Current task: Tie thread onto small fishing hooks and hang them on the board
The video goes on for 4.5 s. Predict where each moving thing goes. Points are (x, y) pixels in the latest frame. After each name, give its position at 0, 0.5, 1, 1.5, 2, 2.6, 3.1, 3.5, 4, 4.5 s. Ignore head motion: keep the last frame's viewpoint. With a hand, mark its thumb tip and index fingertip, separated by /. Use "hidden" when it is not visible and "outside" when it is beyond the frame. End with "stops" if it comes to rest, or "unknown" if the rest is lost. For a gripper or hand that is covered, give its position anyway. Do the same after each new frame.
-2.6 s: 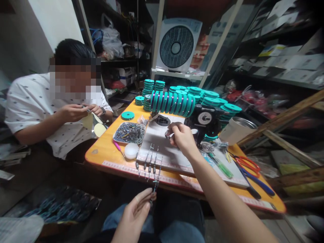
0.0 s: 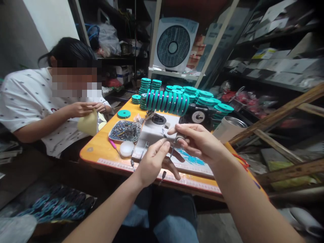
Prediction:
fishing line rig with small dark hook and sinker pieces: (164, 175) (164, 163) (159, 185) (158, 175) (158, 173) (156, 179) (168, 177) (165, 173) (160, 177) (158, 173)
left hand: (171, 143)/(181, 145) (170, 146)/(174, 158) (165, 160)/(171, 172) (156, 171)/(168, 182) (156, 172)/(165, 187) (155, 173)/(170, 184) (169, 143)/(175, 145) (174, 142)/(177, 152) (165, 152)/(173, 160) (163, 159)/(167, 170)
right hand: (176, 125)/(169, 133) (177, 125)/(180, 135) (173, 127)/(177, 136) (170, 141)/(161, 143) (159, 161)/(160, 167) (161, 160)/(159, 165) (169, 166)/(167, 172) (180, 125)/(172, 129) (177, 124)/(177, 132) (161, 157)/(160, 159)

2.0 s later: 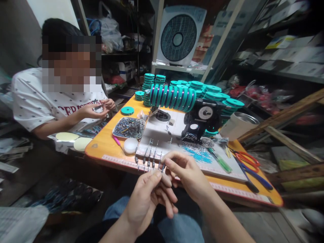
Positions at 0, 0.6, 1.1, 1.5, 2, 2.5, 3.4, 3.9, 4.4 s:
fishing line rig with small dark hook and sinker pieces: (163, 171) (161, 177) (173, 175) (170, 171) (165, 176) (163, 171) (164, 168) (169, 164) (168, 158)
left hand: (161, 170)/(170, 186) (159, 170)/(175, 183) (175, 140)/(181, 142) (180, 139)/(183, 149) (170, 149)/(179, 158) (168, 157)/(172, 168) (170, 157)/(175, 170) (178, 135)/(186, 142) (178, 135)/(180, 145)
right hand: (164, 159)/(165, 165) (166, 157)/(164, 163) (175, 164)/(173, 170) (186, 121)/(178, 125) (183, 120)/(183, 129) (166, 155)/(166, 157) (170, 154)/(169, 158) (186, 155)/(184, 163) (181, 113)/(185, 125)

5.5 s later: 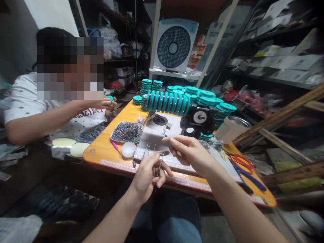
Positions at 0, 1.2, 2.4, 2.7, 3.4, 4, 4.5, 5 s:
fishing line rig with small dark hook and sinker pieces: (158, 169) (157, 170) (173, 152) (175, 177) (166, 220) (170, 195) (176, 167) (168, 182)
left hand: (161, 151)/(169, 155) (161, 154)/(164, 153) (176, 153)/(180, 160) (177, 174)/(183, 200) (173, 198)/(174, 234) (175, 178)/(176, 161) (179, 157)/(184, 169) (170, 165)/(178, 179)
right hand: (170, 139)/(164, 141) (171, 135)/(170, 128) (191, 123)/(180, 129) (182, 137)/(181, 147) (179, 140)/(181, 151) (181, 139)/(171, 147) (184, 138)/(179, 148) (177, 138)/(181, 150)

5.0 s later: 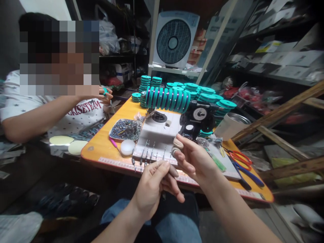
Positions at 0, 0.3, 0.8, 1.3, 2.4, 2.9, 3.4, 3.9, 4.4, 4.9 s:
fishing line rig with small dark hook and sinker pieces: (168, 180) (165, 189) (162, 200) (159, 197) (167, 173) (166, 191) (164, 185) (165, 186) (166, 184) (171, 175)
left hand: (170, 162)/(177, 176) (167, 168)/(175, 183) (164, 183)/(179, 192) (159, 192)/(171, 210) (179, 151)/(186, 160) (173, 155)/(178, 169) (169, 166)/(177, 178) (168, 169)/(175, 181) (166, 161)/(176, 158) (183, 145)/(185, 152)
right hand: (176, 135)/(181, 147) (175, 137)/(179, 148) (175, 147)/(166, 151) (161, 176)/(160, 184) (192, 136)/(180, 137) (177, 130)/(182, 142) (177, 130)/(181, 143) (179, 130)/(183, 142) (182, 128)/(176, 139) (186, 127)/(178, 137)

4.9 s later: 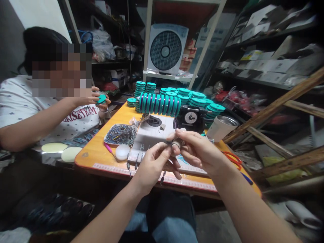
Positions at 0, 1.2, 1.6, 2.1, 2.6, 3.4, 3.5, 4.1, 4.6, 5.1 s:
fishing line rig with small dark hook and sinker pieces: (163, 177) (158, 190) (156, 179) (158, 178) (171, 156) (163, 211) (163, 211) (169, 177) (170, 160) (166, 180)
left hand: (173, 148)/(176, 154) (160, 164)/(166, 171) (163, 165)/(163, 169) (166, 181)/(159, 162) (173, 157)/(176, 166) (162, 190)/(171, 216) (162, 192)/(171, 218) (172, 154)/(181, 151) (173, 148)/(172, 162) (169, 160)/(174, 176)
right hand: (176, 131)/(169, 140) (171, 133)/(172, 145) (198, 122)/(192, 121) (175, 131)/(175, 138) (177, 130)/(175, 140) (174, 137)/(173, 146) (174, 137)/(173, 146) (177, 134)/(170, 141) (176, 130)/(177, 140) (177, 129)/(181, 141)

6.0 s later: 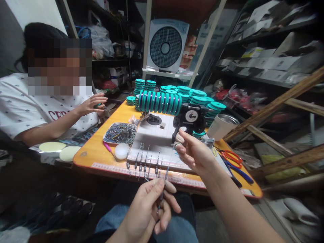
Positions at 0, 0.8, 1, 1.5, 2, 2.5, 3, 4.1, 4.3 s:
fishing line rig with small dark hook and sinker pieces: (163, 193) (165, 177) (165, 175) (177, 142) (169, 185) (163, 178) (162, 176) (171, 171) (177, 166)
left hand: (165, 177)/(175, 191) (165, 177)/(171, 191) (166, 177)/(172, 179) (182, 140)/(187, 141) (175, 155)/(184, 171) (166, 166)/(171, 179) (166, 165)/(168, 185) (171, 149)/(177, 145) (179, 138)/(184, 144)
right hand: (178, 129)/(182, 142) (180, 129)/(184, 142) (181, 127)/(182, 140) (180, 128)/(169, 134) (179, 128)/(184, 137) (171, 148)/(164, 152) (166, 158)/(164, 165) (176, 161)/(172, 166) (179, 160)/(176, 160)

